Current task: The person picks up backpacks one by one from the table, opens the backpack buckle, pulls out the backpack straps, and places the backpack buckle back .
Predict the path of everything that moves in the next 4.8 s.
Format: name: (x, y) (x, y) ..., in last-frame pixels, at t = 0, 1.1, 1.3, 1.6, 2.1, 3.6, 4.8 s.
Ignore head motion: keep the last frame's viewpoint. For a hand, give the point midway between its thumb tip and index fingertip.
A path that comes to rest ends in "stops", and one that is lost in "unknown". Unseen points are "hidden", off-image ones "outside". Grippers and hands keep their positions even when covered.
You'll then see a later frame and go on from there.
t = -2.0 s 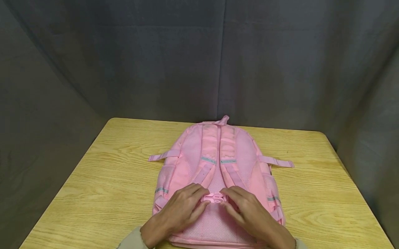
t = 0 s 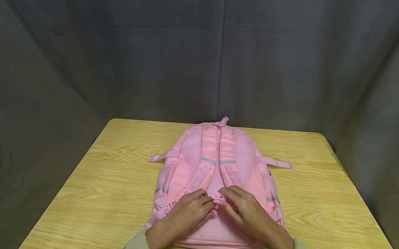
left hand: (215, 205) (214, 191) (216, 193) (215, 193) (216, 193) (218, 195) (219, 197)
right hand: (219, 194) (220, 193) (220, 194) (219, 196) (217, 198) (226, 199) (229, 201)

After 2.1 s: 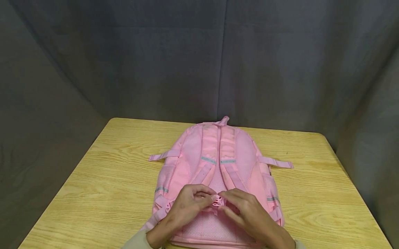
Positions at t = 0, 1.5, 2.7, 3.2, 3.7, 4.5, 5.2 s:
right hand: (217, 197) (226, 199) (229, 201) stops

